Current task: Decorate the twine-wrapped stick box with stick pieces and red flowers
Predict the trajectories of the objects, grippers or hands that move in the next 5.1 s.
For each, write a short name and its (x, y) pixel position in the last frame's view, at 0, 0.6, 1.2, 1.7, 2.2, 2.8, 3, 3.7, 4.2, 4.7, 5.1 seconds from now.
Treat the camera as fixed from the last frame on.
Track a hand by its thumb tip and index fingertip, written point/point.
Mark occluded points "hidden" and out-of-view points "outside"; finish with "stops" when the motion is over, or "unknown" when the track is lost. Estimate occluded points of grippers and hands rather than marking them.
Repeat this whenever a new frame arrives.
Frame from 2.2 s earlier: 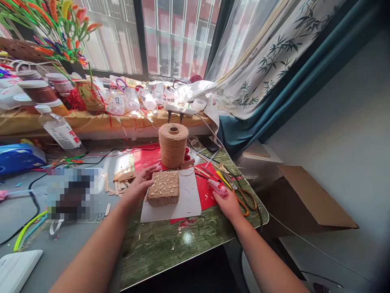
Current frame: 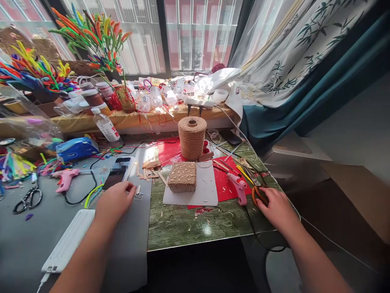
orange-handled scissors: (255, 190) (264, 192) (243, 226) (231, 222) (229, 221) (227, 222) (227, 223) (224, 223) (226, 221) (225, 221) (225, 218)
short wooden craft stick: (138, 190) (140, 183) (206, 202) (208, 197) (199, 193) (204, 196) stops
left hand: (139, 187)/(136, 189) (142, 187)/(140, 188) (206, 202)/(201, 212) (208, 197)/(207, 207) (201, 192)/(200, 202) (205, 195)/(201, 205) (206, 196)/(201, 206) (206, 195)/(203, 205) (206, 195)/(202, 206) (204, 193)/(204, 203) (204, 193)/(204, 203)
right hand: (259, 198)/(260, 189) (269, 200)/(274, 190) (236, 222)/(232, 224) (223, 226)/(223, 225) (231, 239)/(221, 223) (231, 244)/(219, 227) (232, 246)/(220, 228) (228, 245)/(221, 229) (230, 243)/(223, 228) (220, 231)/(223, 228) (220, 230)/(222, 231)

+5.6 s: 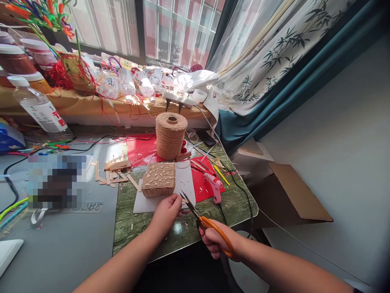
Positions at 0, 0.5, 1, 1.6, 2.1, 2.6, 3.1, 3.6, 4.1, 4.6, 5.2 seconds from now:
orange-handled scissors: (204, 222) (203, 225) (199, 226) (205, 223) (203, 226) (197, 227) (194, 227) (190, 224) (190, 223) (203, 220) (202, 228)
left hand: (183, 196)/(181, 207) (182, 198)/(180, 208) (180, 199)/(178, 209) (182, 194)/(184, 202) (188, 202)/(187, 214) (187, 201)/(184, 216) (186, 202)/(183, 215) (180, 204)/(181, 215) (181, 203)/(181, 214) (180, 197)/(177, 209) (184, 205)/(179, 212)
right hand: (207, 243)/(203, 234) (208, 245)/(202, 235) (201, 245)/(199, 238) (208, 220)/(199, 233) (207, 224)/(194, 236) (198, 231)/(187, 239) (183, 230)/(186, 241) (183, 237)/(186, 237) (184, 237)/(185, 235) (196, 219)/(195, 231) (200, 230)/(197, 240)

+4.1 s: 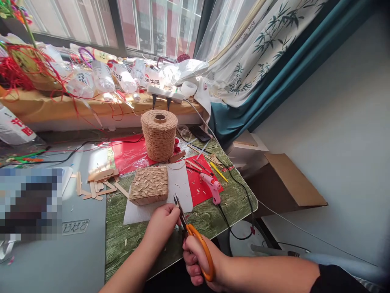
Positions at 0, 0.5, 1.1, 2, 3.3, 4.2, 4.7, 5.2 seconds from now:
orange-handled scissors: (190, 231) (203, 228) (203, 237) (201, 238) (198, 236) (196, 236) stops
right hand: (184, 249)/(184, 246) (196, 228)/(195, 240) (200, 242)/(198, 249) (196, 236)/(194, 249) (189, 247)/(196, 256) (187, 248)/(193, 250) (190, 237)/(189, 252) (186, 237)/(189, 249)

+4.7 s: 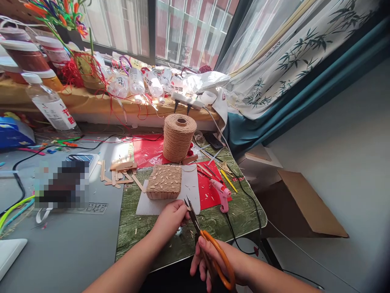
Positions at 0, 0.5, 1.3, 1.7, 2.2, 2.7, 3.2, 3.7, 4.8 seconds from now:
orange-handled scissors: (203, 238) (202, 236) (201, 238) (200, 236) (209, 230) (245, 203) (234, 194) (237, 197) (237, 197)
short wooden craft stick: (188, 208) (187, 208) (187, 210) (187, 209) (188, 209) hidden hidden hidden (95, 199)
left hand: (188, 208)/(188, 216) (186, 208)/(186, 216) (188, 209)/(186, 216) (188, 210)/(187, 216) (189, 206)/(188, 215) (195, 215)/(195, 227) (105, 209)/(95, 222) (117, 208)/(114, 201) (205, 213)/(206, 215)
right hand: (200, 235)/(196, 251) (193, 236)/(195, 250) (193, 245)/(195, 251) (191, 245)/(194, 251) (201, 230)/(204, 240) (242, 198)/(246, 205) (237, 198)/(243, 197) (227, 206)/(230, 193) (227, 199)/(226, 191)

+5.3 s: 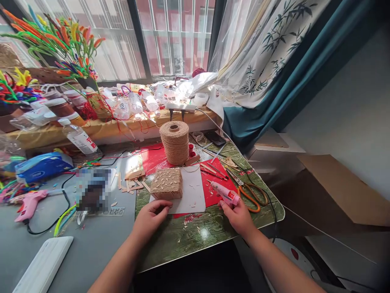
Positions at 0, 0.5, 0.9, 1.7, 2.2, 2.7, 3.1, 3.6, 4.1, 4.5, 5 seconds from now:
pink hot glue gun: (226, 194) (208, 202) (203, 213) (196, 212) stops
right hand: (220, 201)/(220, 195) (203, 212)/(201, 205) (199, 220)/(195, 214) (192, 221)/(190, 217) (189, 220)/(189, 220) (189, 220)/(190, 221) (189, 220)/(192, 222) (189, 219)/(191, 221) (189, 220)/(190, 221) (188, 220)/(188, 221) (186, 219)/(188, 218)

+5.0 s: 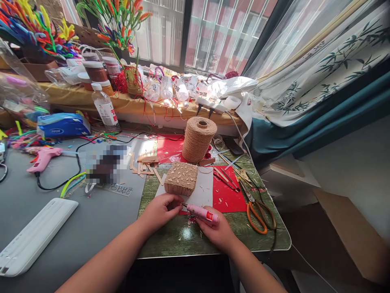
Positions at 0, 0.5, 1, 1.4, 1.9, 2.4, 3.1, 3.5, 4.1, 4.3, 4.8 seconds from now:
pink hot glue gun: (204, 214) (203, 214) (211, 213) (222, 215) (237, 204) (224, 196) (222, 196) (224, 198) (226, 202) stops
translucent glue stick: hidden hidden (225, 158) (225, 158) (225, 158) (225, 157) (242, 209) (246, 209) (246, 216) (250, 216) (247, 214)
left hand: (180, 207)/(183, 204) (180, 207)/(183, 204) (179, 204)/(181, 204) (175, 200)/(175, 201) (238, 230)/(236, 222) (227, 221)/(223, 215) (228, 221)/(227, 220) (229, 224)/(227, 224) (228, 227)/(221, 228) stops
right hand: (196, 220)/(196, 219) (197, 221)/(195, 218) (204, 219)/(201, 214) (213, 220)/(209, 206) (248, 219)/(229, 199) (234, 166)/(230, 167) (253, 217)/(244, 212) (256, 217)/(246, 214) (249, 217)/(243, 212) (254, 220)/(250, 217) (252, 217)/(250, 225)

